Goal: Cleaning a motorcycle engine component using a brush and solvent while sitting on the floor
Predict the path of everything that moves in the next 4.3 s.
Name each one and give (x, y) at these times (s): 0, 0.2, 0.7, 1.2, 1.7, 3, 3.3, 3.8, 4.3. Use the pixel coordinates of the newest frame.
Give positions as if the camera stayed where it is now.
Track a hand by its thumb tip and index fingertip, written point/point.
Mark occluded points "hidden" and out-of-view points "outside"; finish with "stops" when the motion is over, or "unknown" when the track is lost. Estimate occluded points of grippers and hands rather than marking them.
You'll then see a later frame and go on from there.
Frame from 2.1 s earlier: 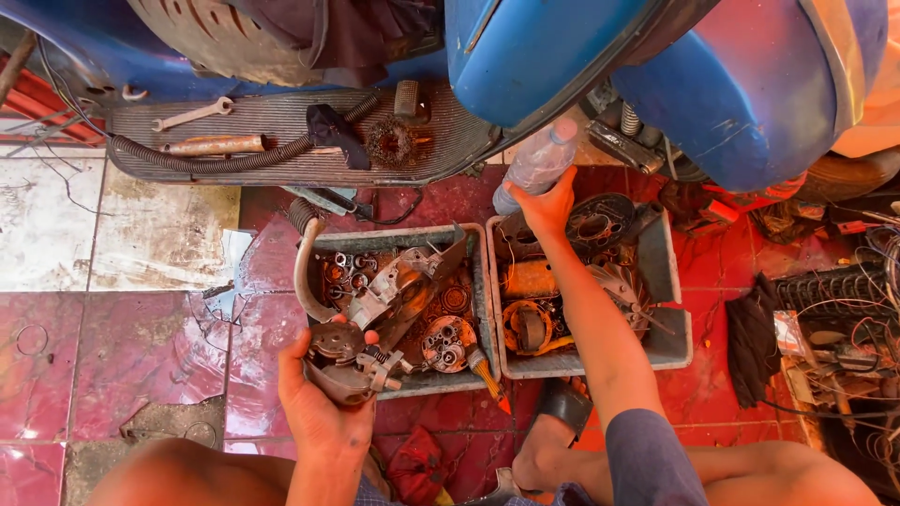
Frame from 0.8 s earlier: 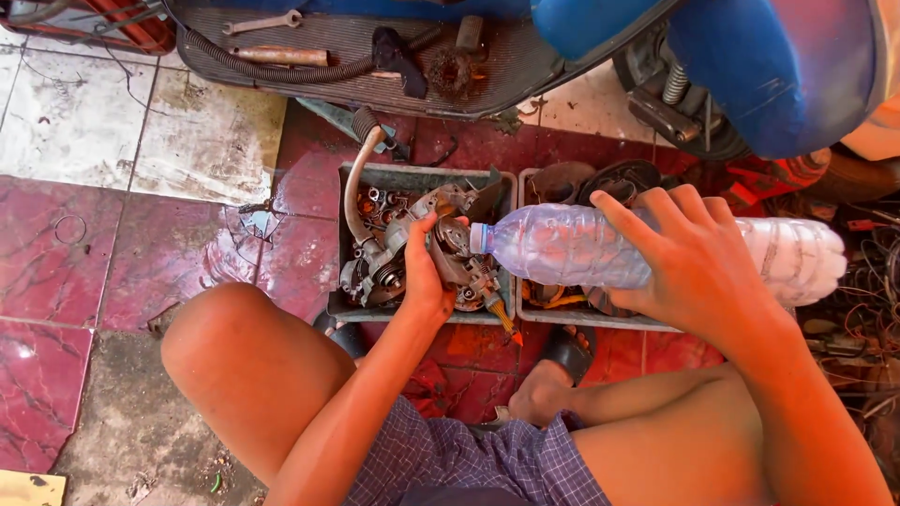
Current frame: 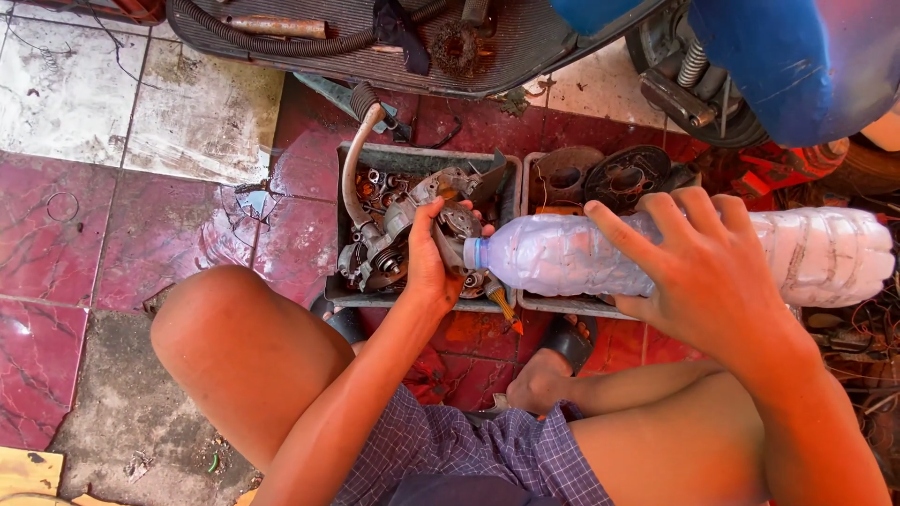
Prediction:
clear plastic bottle: (689, 254) (693, 255) (695, 250) (660, 172) (686, 95) (609, 93) stops
grey metal gear selector housing: (457, 239) (455, 235) (472, 244) (469, 247) (463, 240) (447, 234) (458, 234) (481, 249) (480, 255)
orange-handled paintbrush: (503, 305) (503, 305) (503, 305) (503, 305) (503, 305) (508, 293) (558, 255) (544, 258) (558, 252)
left hand: (440, 200)/(469, 203) (439, 198)/(463, 199) (464, 197)/(483, 205) (439, 197)/(484, 212) (443, 194)/(474, 202) (432, 190)/(458, 206) (438, 188)/(474, 207) (468, 189)/(498, 219) (476, 205)/(499, 234)
right hand: (623, 302)/(593, 207) (627, 290)/(598, 212) (639, 259)/(599, 212) (615, 236)/(698, 138) (624, 107)/(729, 104) (512, 315)/(522, 324) (572, 273)/(571, 267) (536, 277)/(538, 259) (555, 271)/(542, 255)

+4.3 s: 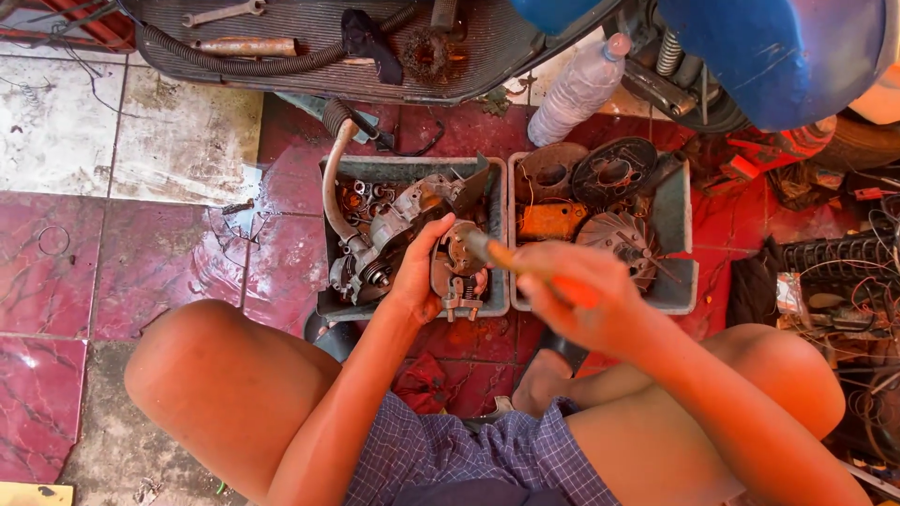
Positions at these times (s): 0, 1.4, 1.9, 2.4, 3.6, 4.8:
orange-handled paintbrush: (523, 266) (503, 291) (532, 252) (530, 272) (532, 281) (509, 291)
left hand: (450, 216)/(478, 242) (442, 211)/(478, 232) (458, 219)/(486, 244) (438, 222)/(462, 240) (444, 209)/(477, 223) (431, 212)/(449, 213)
right hand: (526, 282)/(513, 267) (500, 300)/(488, 296) (523, 256)/(511, 253) (524, 276)/(511, 275) (518, 278)/(507, 277) (502, 291)/(486, 288)

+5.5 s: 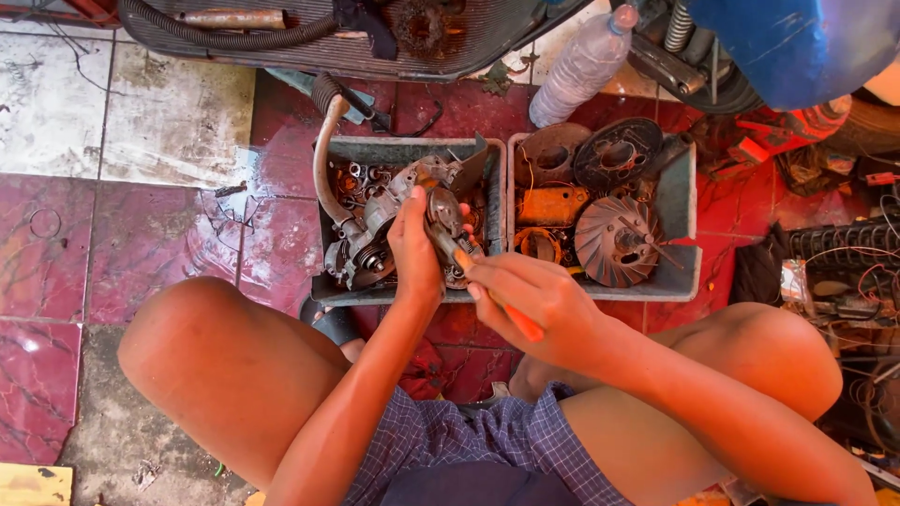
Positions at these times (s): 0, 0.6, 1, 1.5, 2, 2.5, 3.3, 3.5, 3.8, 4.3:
orange-handled paintbrush: (482, 278) (478, 286) (502, 280) (510, 282) (535, 272) (534, 283) (540, 302) (542, 300) (543, 302) (551, 294)
left hand: (422, 187)/(441, 210) (415, 188)/(437, 206) (417, 190)/(432, 206) (418, 191)/(432, 203) (414, 184)/(454, 189) (418, 185)/(458, 191) (427, 192)/(471, 210) (425, 191)/(469, 209) (433, 193)/(474, 210) (426, 193)/(477, 213)
right hand: (473, 290)/(460, 284) (468, 296)/(458, 281) (493, 283)/(483, 290) (504, 285)/(492, 287) (531, 284)/(512, 282) (527, 293)/(516, 294) (540, 327)/(517, 314) (544, 323)/(519, 312) (540, 347)/(522, 309) (549, 312)/(529, 302)

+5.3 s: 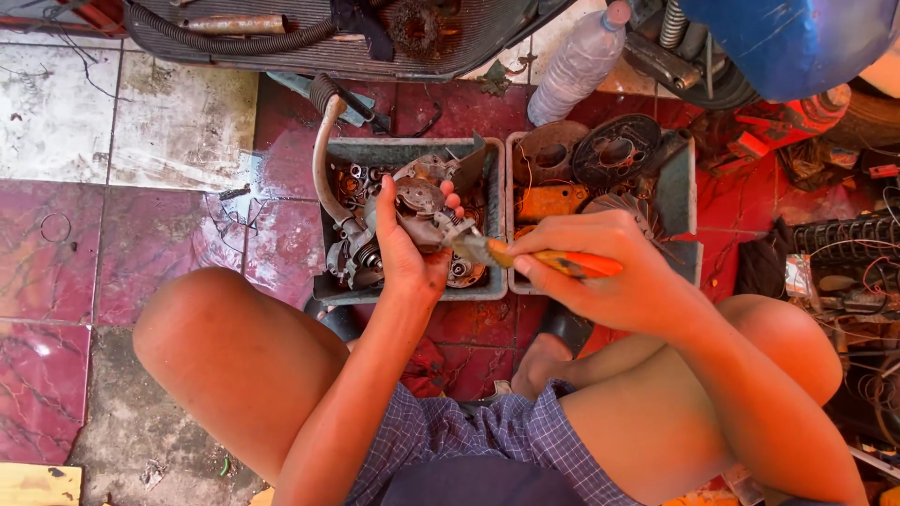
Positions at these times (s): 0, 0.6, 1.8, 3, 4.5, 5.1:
grey metal gear selector housing: (429, 216) (423, 190) (406, 171) (403, 164) (429, 174) (430, 180)
orange-handled paintbrush: (534, 257) (524, 239) (491, 227) (500, 222) (498, 229) (506, 234)
left hand: (387, 180)/(433, 177) (383, 161)/(389, 147) (371, 130)/(393, 158) (365, 133)/(394, 152) (400, 147)/(406, 156) (402, 150)/(397, 166)
right hand: (518, 266)/(506, 259) (518, 243)/(504, 245) (483, 232)/(472, 223) (492, 234)/(483, 222) (488, 246)/(478, 225) (496, 237)/(484, 224)

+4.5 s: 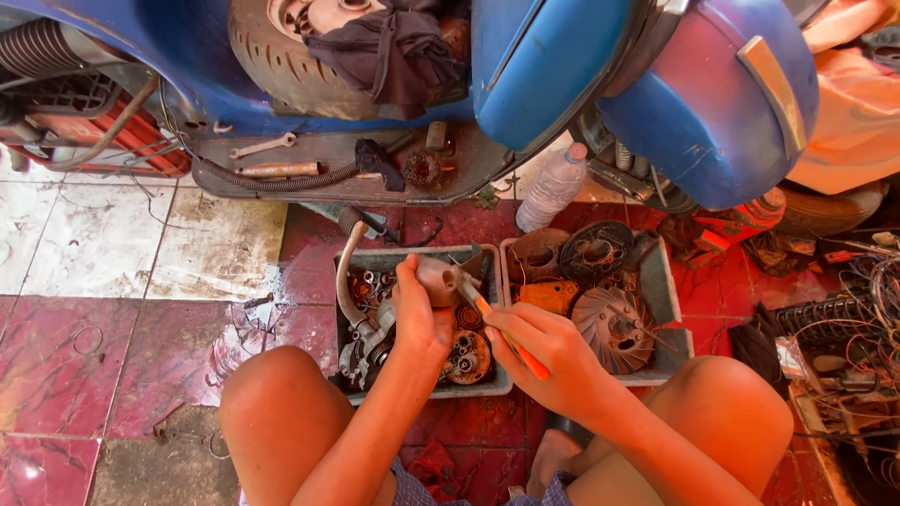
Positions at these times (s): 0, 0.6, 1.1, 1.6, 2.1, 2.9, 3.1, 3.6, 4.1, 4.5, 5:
grey metal gear selector housing: (437, 280) (438, 285) (436, 282) (436, 283) (438, 280) (442, 286) (454, 287) (463, 296) (473, 293) stops
orange-handled paintbrush: (498, 323) (505, 327) (498, 336) (505, 322) (508, 314) (518, 312) (499, 332) (512, 328) (522, 313) (532, 294) (517, 335)
left hand: (413, 259)/(418, 266) (415, 262)/(410, 274) (413, 258)/(417, 269) (394, 265)/(400, 272) (402, 265)/(426, 275) (410, 266)/(421, 266) (422, 263)/(433, 250) (423, 255)/(437, 238) (439, 253)/(455, 227) (450, 269)/(461, 235) (427, 264)/(458, 232)
right hand: (490, 338)/(481, 320) (496, 330)/(486, 320) (487, 340)/(482, 337) (497, 325)/(484, 318) (497, 318)/(486, 313) (507, 314)/(495, 307) (493, 336)/(481, 333) (504, 324)/(493, 326) (515, 313)/(504, 309) (526, 292)/(514, 282) (508, 330)/(497, 327)

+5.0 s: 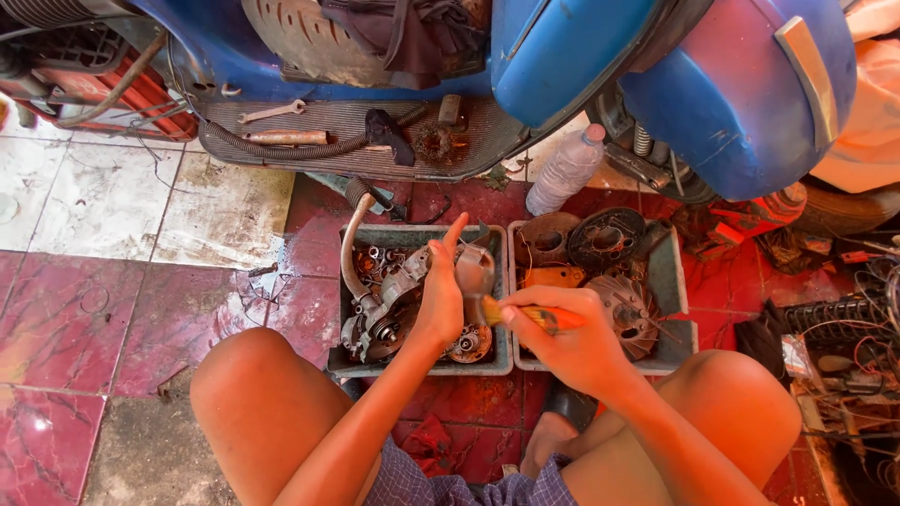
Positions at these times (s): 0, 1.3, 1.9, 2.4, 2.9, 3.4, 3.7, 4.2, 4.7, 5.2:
grey metal gear selector housing: (474, 275) (467, 271) (477, 276) (483, 276) (485, 290) (487, 292) (484, 294) (487, 299) (487, 305) (470, 299)
orange-handled paintbrush: (520, 315) (517, 307) (524, 296) (526, 297) (537, 295) (557, 283) (557, 307) (561, 304) (568, 307) (570, 282)
left hand: (431, 238)/(464, 207) (406, 236)/(430, 221) (428, 237)/(462, 219) (440, 233)/(478, 213) (463, 242)/(507, 238) (457, 250)/(506, 248) (448, 241)/(501, 249) (457, 239)/(514, 249) (457, 244)/(511, 254) (432, 234)/(497, 249)
right hand: (511, 309)/(500, 306) (503, 305)/(490, 300) (514, 286)/(500, 285) (519, 289)/(503, 289) (530, 286)/(517, 283) (549, 276)/(535, 272) (542, 301)/(530, 307) (543, 300)/(529, 301) (554, 306)/(537, 308) (559, 275)/(549, 270)

